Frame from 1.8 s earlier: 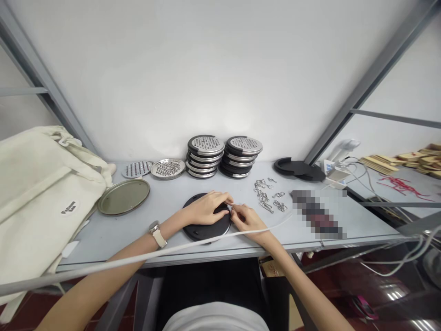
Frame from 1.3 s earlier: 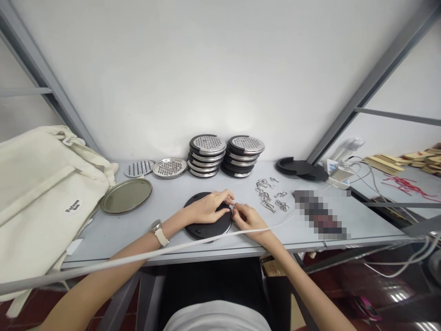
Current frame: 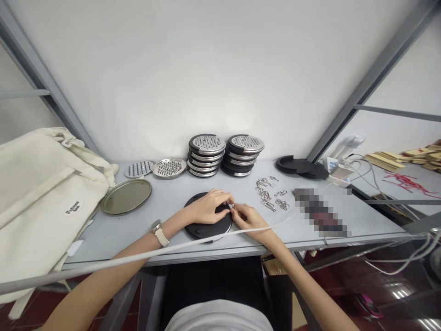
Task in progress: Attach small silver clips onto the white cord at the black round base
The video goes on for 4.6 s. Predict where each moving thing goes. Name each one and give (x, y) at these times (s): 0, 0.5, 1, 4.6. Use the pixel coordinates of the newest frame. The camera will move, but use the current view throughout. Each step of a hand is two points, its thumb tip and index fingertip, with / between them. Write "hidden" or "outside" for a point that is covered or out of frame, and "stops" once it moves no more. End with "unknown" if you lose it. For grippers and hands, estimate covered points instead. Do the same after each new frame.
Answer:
left hand: (228, 212)/(234, 207) (228, 212)/(234, 207) (228, 212)/(233, 208) (242, 302)/(250, 315)

